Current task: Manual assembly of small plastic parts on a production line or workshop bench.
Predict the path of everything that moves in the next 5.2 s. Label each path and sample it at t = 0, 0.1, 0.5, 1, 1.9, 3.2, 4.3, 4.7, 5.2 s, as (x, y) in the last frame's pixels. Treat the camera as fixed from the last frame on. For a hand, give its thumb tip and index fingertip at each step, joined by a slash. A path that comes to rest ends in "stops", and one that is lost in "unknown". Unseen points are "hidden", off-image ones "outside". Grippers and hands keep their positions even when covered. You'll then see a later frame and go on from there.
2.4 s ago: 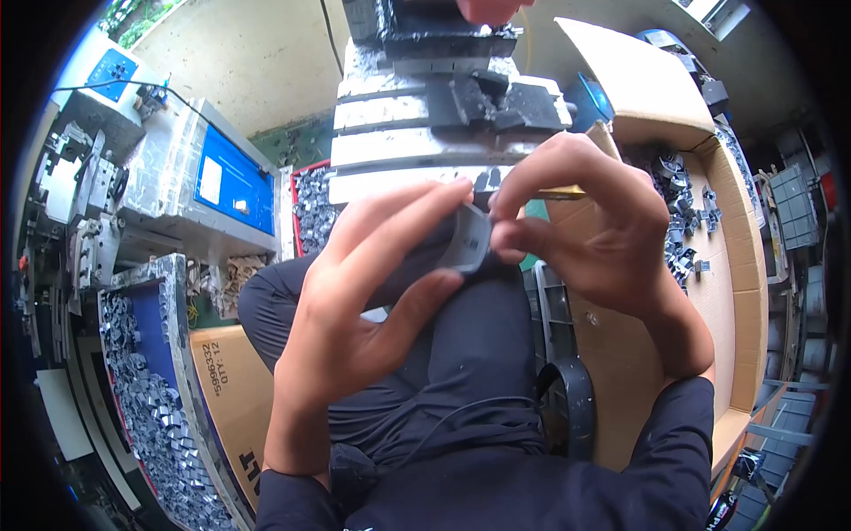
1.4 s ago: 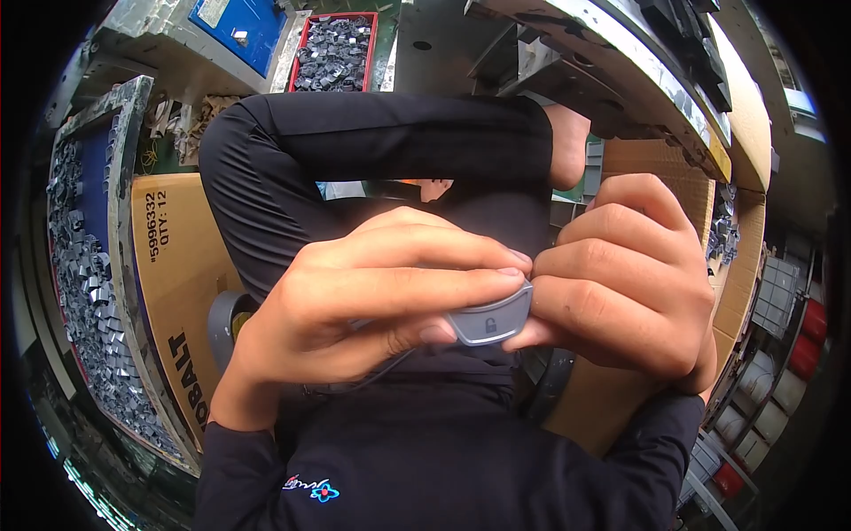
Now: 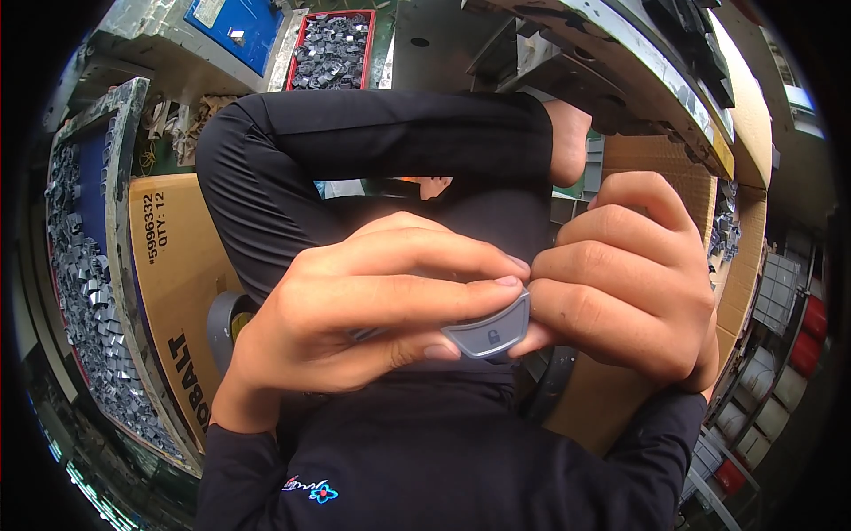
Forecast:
gray plastic button with lock icon: (491, 331) (493, 332) (490, 337) (493, 327) (113, 201) hidden hidden hidden hidden
gray plastic button with lock icon: hidden hidden hidden hidden hidden (744, 154) (684, 18) stops
left hand: (465, 382)/(494, 298) (463, 384)/(486, 291) (463, 390)/(477, 284) (469, 385)/(481, 273) (117, 208)/(104, 198) unknown
right hand: (506, 348)/(543, 294) (507, 343)/(539, 289) (506, 323)/(523, 280) (512, 320)/(523, 270) (560, 303)/(588, 234) (741, 168)/(750, 153) (706, 56)/(690, 25) (763, 103)/(730, 82) (703, 114)/(706, 108)

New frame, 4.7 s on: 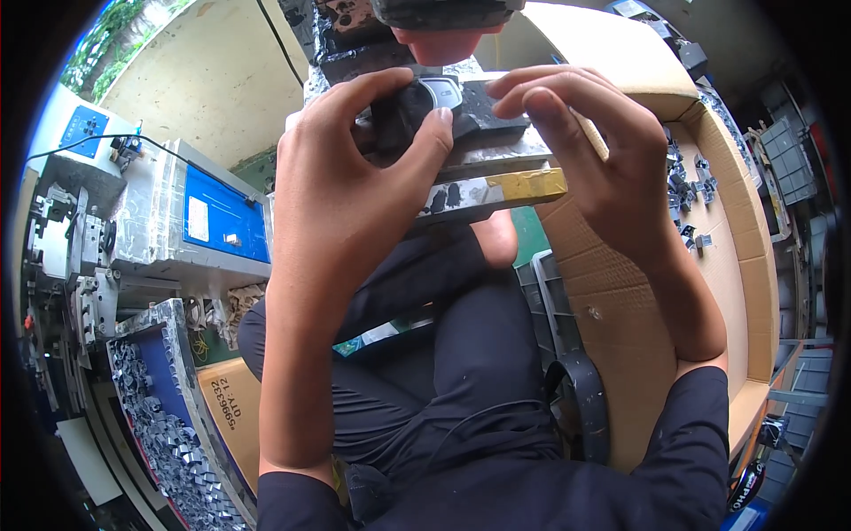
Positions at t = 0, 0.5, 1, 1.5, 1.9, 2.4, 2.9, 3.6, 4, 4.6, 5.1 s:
right hand: (530, 97)/(507, 107) (479, 184)/(494, 163) unknown

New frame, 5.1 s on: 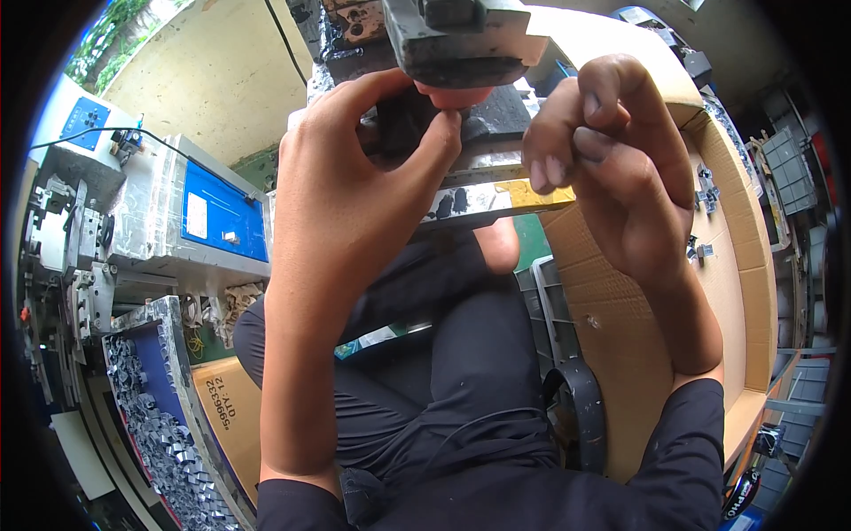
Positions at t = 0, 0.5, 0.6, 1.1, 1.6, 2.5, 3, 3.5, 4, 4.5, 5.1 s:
gray plastic button with lock icon: (452, 94) (452, 95) (452, 95) (449, 96) (433, 285) (421, 369) (423, 375) (437, 387) (443, 395) (444, 399) (304, 361)
left hand: (444, 120)/(414, 91) (441, 125)/(393, 85) (438, 122)/(395, 82) (442, 127)/(421, 80) (422, 321)/(427, 228) (403, 388)/(428, 330) (397, 392)/(428, 330) (410, 397)/(442, 348) (419, 410)/(448, 356) (419, 413)/(448, 360) (308, 396)/(282, 334)
right hand: (605, 171)/(594, 106) (566, 153)/(564, 84) (552, 142)/(555, 86) (521, 144)/(524, 93) (464, 281)/(475, 259) (453, 370)/(468, 350) (451, 371)/(476, 350) (461, 394)/(477, 367) (463, 407)/(477, 377) (465, 417)/(470, 382) (478, 370)/(469, 356)

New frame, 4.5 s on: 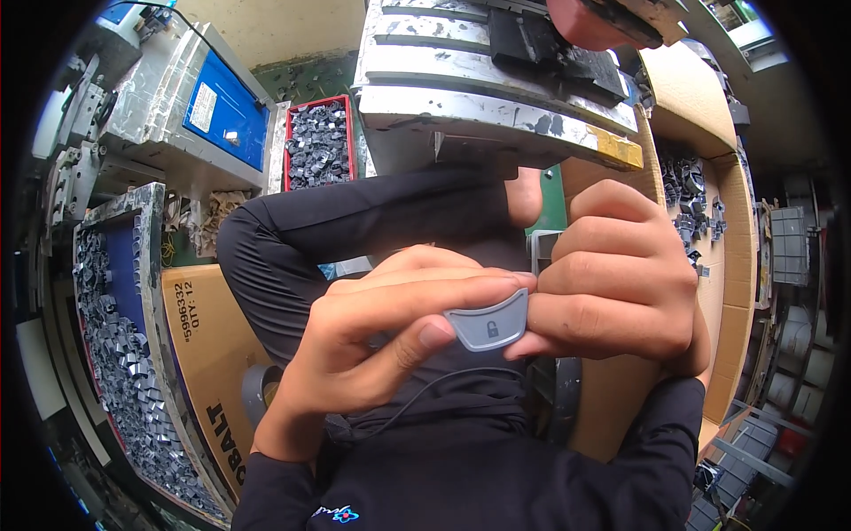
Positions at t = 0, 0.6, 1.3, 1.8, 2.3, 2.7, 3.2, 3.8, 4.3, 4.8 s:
gray plastic button with lock icon: (489, 325) (312, 262) (147, 297) (149, 291) (149, 284) (148, 279) (148, 279) hidden hidden hidden
left hand: (465, 336)/(504, 282) (306, 305)/(291, 227) (148, 302)/(136, 294) (151, 300)/(146, 293) (150, 290)/(146, 284) (148, 285)/(146, 280) (148, 285)/(145, 279) (144, 280)/(143, 273) (136, 243)/(138, 247) (143, 244)/(145, 243)
right hand: (500, 353)/(521, 311) (511, 307)/(512, 288) (515, 290)/(511, 265) (518, 292)/(509, 258) (515, 295)/(508, 254) (515, 294)/(506, 252) stops

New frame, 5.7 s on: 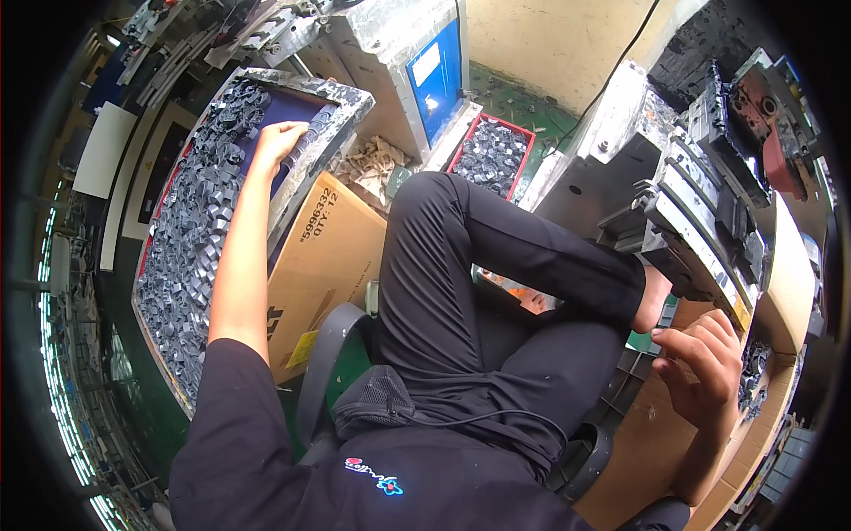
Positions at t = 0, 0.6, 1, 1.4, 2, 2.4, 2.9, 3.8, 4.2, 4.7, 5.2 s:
gray plastic button with lock icon: hidden hidden hidden hidden hidden hidden (769, 326) (743, 252) (746, 222) stops
left hand: (308, 126)/(309, 125) (316, 116)/(317, 116) (306, 117)/(309, 117) (284, 133)/(291, 124) (446, 169)/(442, 163) (599, 102)/(605, 89) (734, 157)/(734, 156) (705, 182)/(720, 178) (713, 190)/(727, 183) (723, 207)/(729, 188) (737, 233)/(736, 200)
right hand: (645, 364)/(658, 334) (645, 362)/(659, 334) (646, 363)/(659, 334) (690, 333)/(702, 315) (744, 335)/(748, 328) (743, 335)/(748, 330) (777, 326)/(773, 309) (734, 279)/(748, 266) (742, 245)/(752, 231) (740, 244)/(748, 235) (743, 253)/(748, 233)

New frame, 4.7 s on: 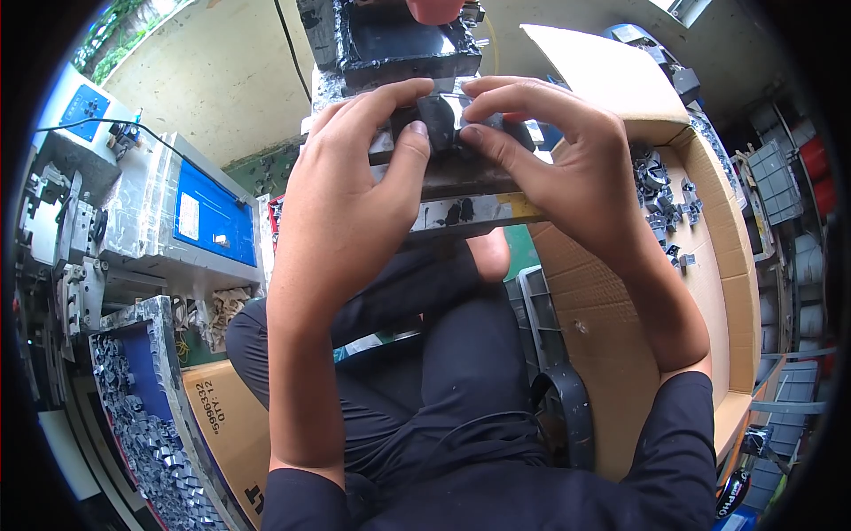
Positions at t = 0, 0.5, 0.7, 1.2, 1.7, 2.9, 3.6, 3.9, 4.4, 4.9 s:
left hand: (412, 131)/(417, 98) (453, 136)/(433, 100) (449, 134)/(435, 93) (443, 140)/(427, 93) (442, 137)/(425, 93) (438, 129)/(408, 96) (444, 133)/(408, 84) stops
right hand: (476, 136)/(476, 117) (482, 144)/(472, 116) (491, 155)/(479, 118) (470, 212)/(482, 136) unknown

